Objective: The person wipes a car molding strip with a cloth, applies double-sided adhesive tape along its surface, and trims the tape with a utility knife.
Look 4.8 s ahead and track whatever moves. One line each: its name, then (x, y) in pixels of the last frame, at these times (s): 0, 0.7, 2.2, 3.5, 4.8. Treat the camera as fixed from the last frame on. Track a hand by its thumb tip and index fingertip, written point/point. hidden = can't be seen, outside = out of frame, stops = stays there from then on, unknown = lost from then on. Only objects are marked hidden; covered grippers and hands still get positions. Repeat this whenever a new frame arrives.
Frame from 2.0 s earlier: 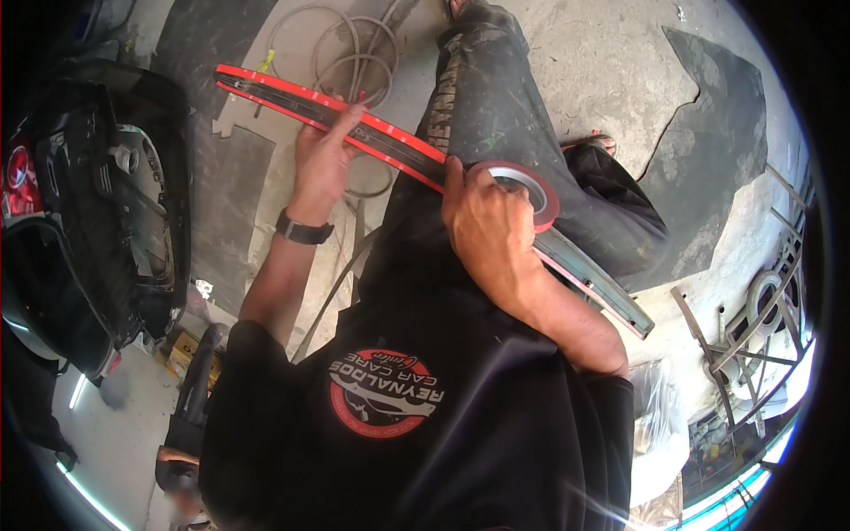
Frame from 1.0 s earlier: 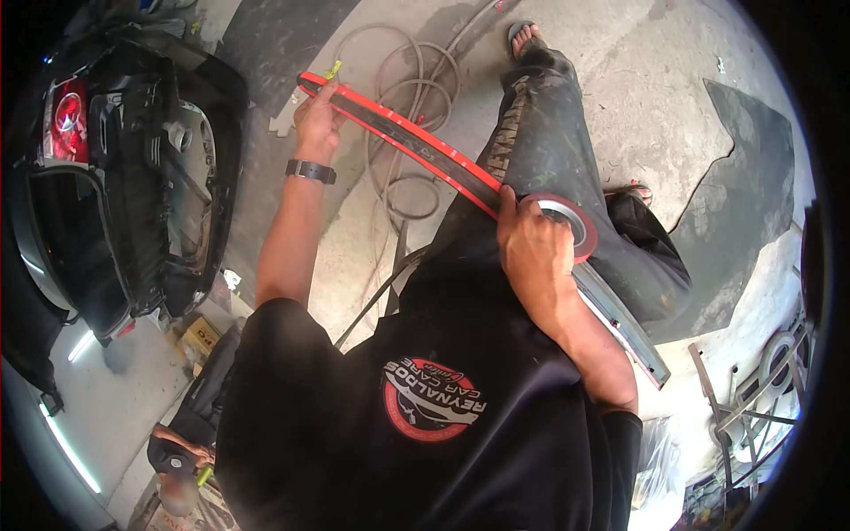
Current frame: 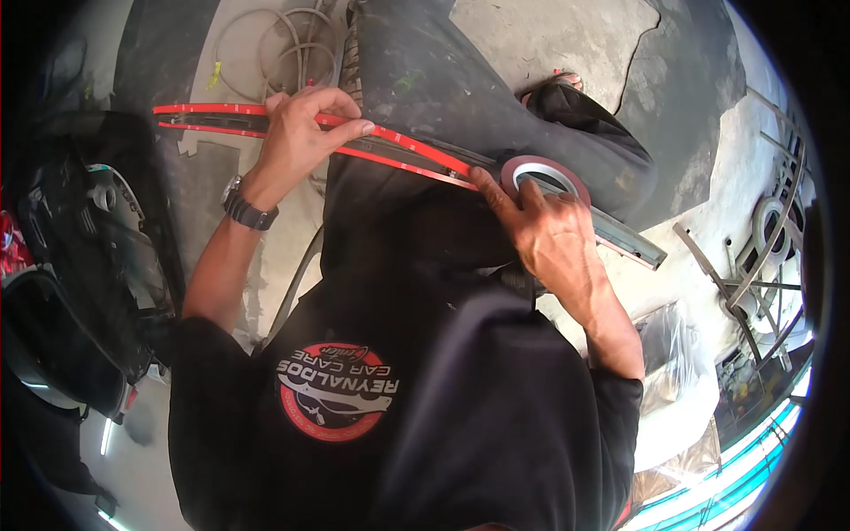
black car molding strip with red taped edges: (414, 157) (426, 159) (433, 163) (491, 182) (488, 190)
roll of red double-sided tape: (545, 191) (550, 183) (541, 177) (596, 217) (612, 229)
left hand: (362, 123)/(346, 114) (368, 124)/(351, 117) (393, 225)/(413, 147) (479, 160)/(467, 159) (474, 172)/(466, 166)
right hand: (518, 212)/(478, 169) (515, 195)/(486, 153) (506, 192)/(479, 153) (576, 247)/(559, 211) (586, 244)/(572, 203)

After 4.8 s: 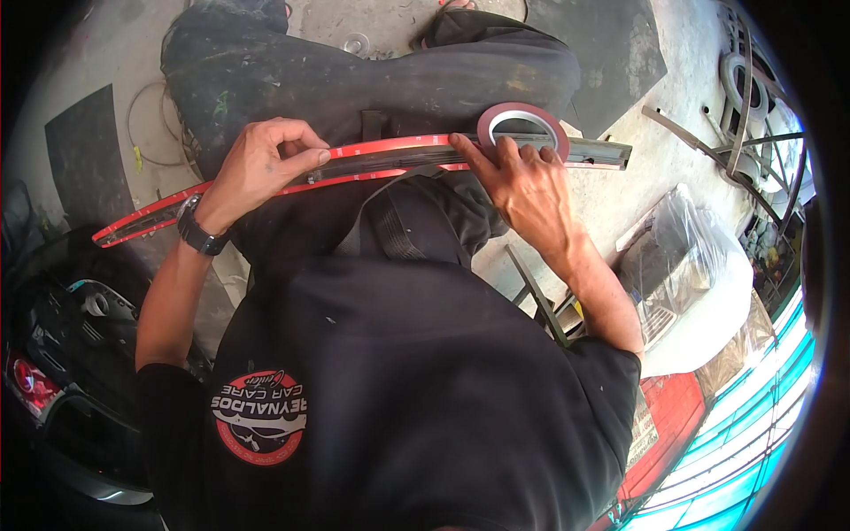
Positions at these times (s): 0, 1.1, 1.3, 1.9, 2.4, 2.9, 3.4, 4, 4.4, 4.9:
black car molding strip with red taped edges: (348, 165) (349, 169) (352, 172) (343, 176) (330, 177) (350, 174) (350, 176) (325, 180) (334, 177) (335, 173)
roll of red double-sided tape: (522, 138) (517, 135) (506, 143) (567, 157) (565, 157) (566, 155) (566, 158) (525, 161) (585, 192) (583, 190)
left hand: (326, 155)/(319, 152) (441, 133)/(432, 132) (406, 143)/(400, 143) (344, 156)/(341, 154) (346, 156)/(341, 154) (405, 146)/(394, 144) (488, 149)/(473, 146) (448, 155)/(433, 157) (443, 157)/(431, 156) (439, 156)/(427, 155)
right hand: (500, 169)/(456, 131) (483, 164)/(455, 127) (493, 182)/(457, 147) (541, 184)/(508, 148) (541, 182)/(507, 146) (540, 181)/(506, 145) (535, 176)/(508, 142) (497, 191)/(469, 156) (565, 220)/(540, 181) (560, 198)/(536, 161)

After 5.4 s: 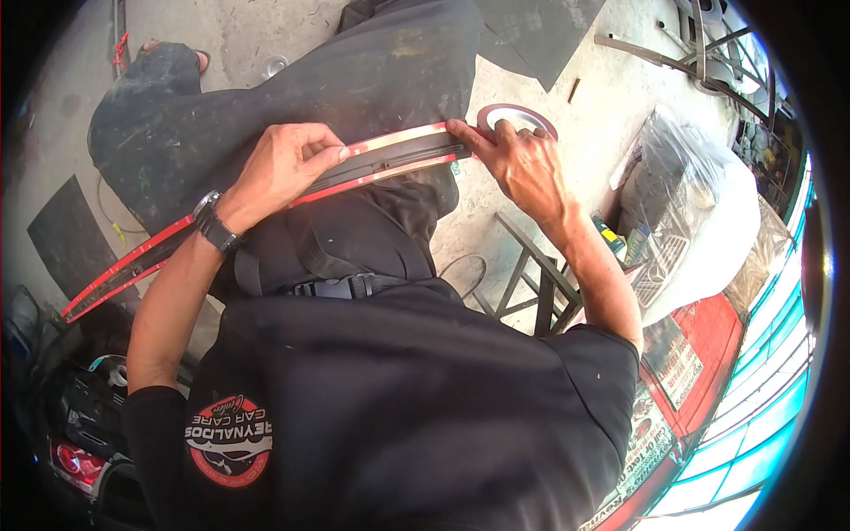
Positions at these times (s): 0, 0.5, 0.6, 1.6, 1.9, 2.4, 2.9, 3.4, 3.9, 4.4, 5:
black car molding strip with red taped edges: (250, 204) (251, 204) (251, 200) (247, 206) (245, 207) (249, 205) (236, 204) (227, 201) (255, 191) (248, 185) (226, 187)
roll of red double-sided tape: (517, 129) hidden hidden (471, 123) (469, 123) (476, 140) (452, 122) (442, 122) (437, 120) (436, 118) (446, 90)
left hand: (343, 151)/(336, 155) (333, 156)/(325, 159) (325, 159)/(316, 163) (393, 135)/(378, 140) (410, 133)/(395, 136) (407, 137)/(378, 146) (407, 129)/(379, 135) (400, 118)/(371, 133) (390, 115)/(375, 120) (371, 117)/(348, 133) (379, 74)/(359, 102)
right hand: (491, 145)/(452, 118) (470, 132)/(488, 128) (461, 132)/(485, 141) (452, 125)/(481, 128) (449, 123)/(476, 128) (434, 144)/(454, 135) (420, 144)/(434, 124) (468, 158)/(485, 136) (405, 250)/(411, 246) (403, 237)/(417, 225) (384, 244)/(398, 215)

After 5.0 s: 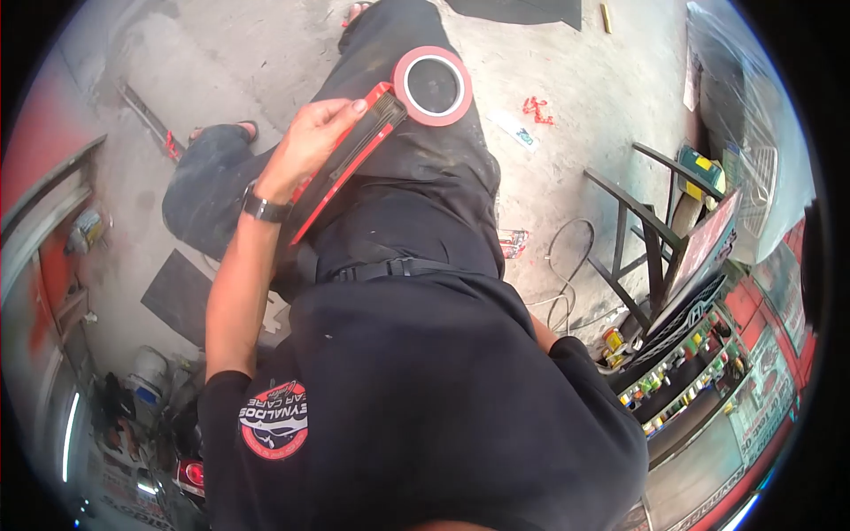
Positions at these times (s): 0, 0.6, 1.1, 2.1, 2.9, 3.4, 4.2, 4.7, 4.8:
black car molding strip with red taped edges: (283, 236) (295, 204) (327, 208) (252, 147) (261, 273) (278, 272) stops
roll of red double-sided tape: (433, 85) (397, 66) (395, 79) (393, 114) (414, 84) (412, 109) stops
yellow utility knife: hidden hidden (472, 104) (433, 82) (547, 44) (405, 184) (388, 179) (391, 177) hidden
left hand: (364, 102)/(365, 129) (324, 88)/(339, 95) (350, 114)/(346, 137) (332, 118)/(330, 135) (370, 135)/(349, 163) (383, 162)/(379, 168) (388, 160)/(377, 167) stops
right hand: (465, 235)/(470, 205) (496, 250)/(510, 229) (509, 169)/(510, 167) (415, 99)/(423, 101) (539, 46)/(534, 42) (423, 171)/(426, 171) (407, 178)/(415, 179) (408, 182)/(415, 180) (413, 186)/(420, 184)

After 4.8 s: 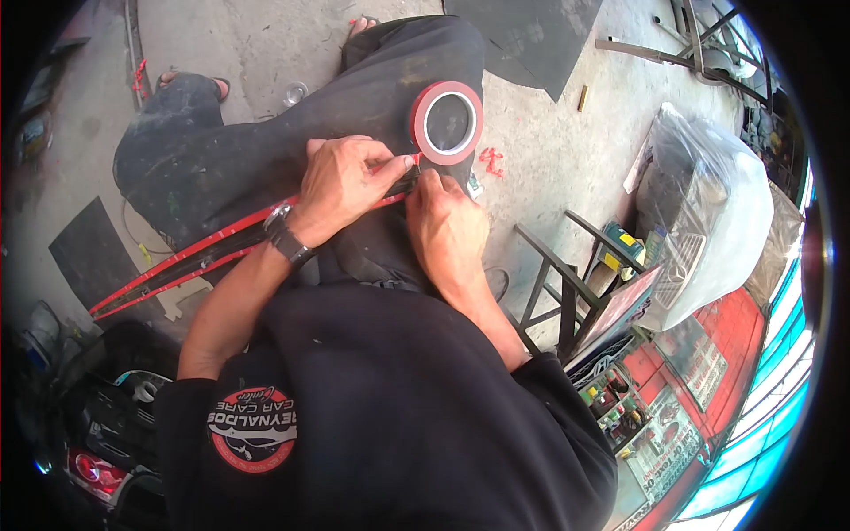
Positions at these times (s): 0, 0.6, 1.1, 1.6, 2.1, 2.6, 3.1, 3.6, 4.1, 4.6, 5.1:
roll of red double-sided tape: (445, 122) (447, 118) (481, 145) (448, 144) (459, 145) (453, 154) (462, 155) (462, 159) (453, 163) stops
yellow utility knife: hidden hidden hidden hidden (545, 175) (540, 162) (534, 188) (533, 188) (531, 183) (521, 173) (515, 197)
left hand: (408, 159)/(387, 167) (402, 158)/(390, 161) (408, 158)/(402, 152) (408, 162)/(401, 153) (402, 172)/(395, 169) (403, 179)/(407, 165) (404, 179)/(401, 173) (404, 166)/(406, 149) (398, 172)/(409, 163) (395, 173)/(402, 153) (395, 171)/(399, 151)
right hand: (416, 191)/(425, 191) (426, 157)/(437, 137) (466, 176)/(485, 174) (421, 189)/(451, 175) (432, 180)/(467, 176) (434, 194)/(461, 181) (425, 195)/(454, 186) (430, 185)/(454, 191) (425, 198)/(449, 181) (432, 195)/(447, 185) (435, 203)/(445, 204)

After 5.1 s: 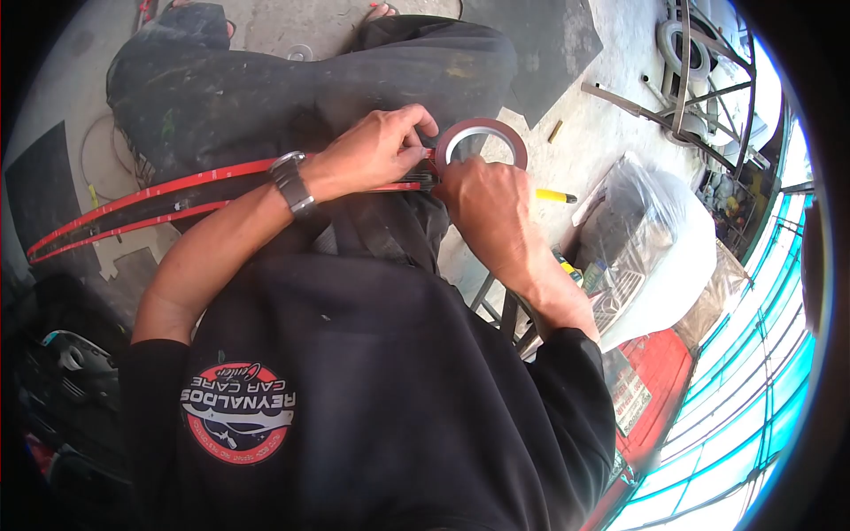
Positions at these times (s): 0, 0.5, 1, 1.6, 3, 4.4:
roll of red double-sided tape: (481, 155) (480, 152) (479, 153) (485, 165) (472, 166) (465, 164)
yellow utility knife: (546, 194) (541, 198) (537, 200) (540, 223) (565, 173) (561, 160)
left hand: (420, 149)/(427, 132) (426, 157)/(423, 146) (426, 160)/(420, 153) (427, 161)/(419, 148) (418, 159)/(424, 149) (421, 167)/(418, 160)
right hand: (452, 188)/(461, 191) (455, 187)/(458, 193) (457, 187)/(459, 192) (447, 183)/(472, 187) (451, 190)/(480, 178) (448, 191)/(469, 175)

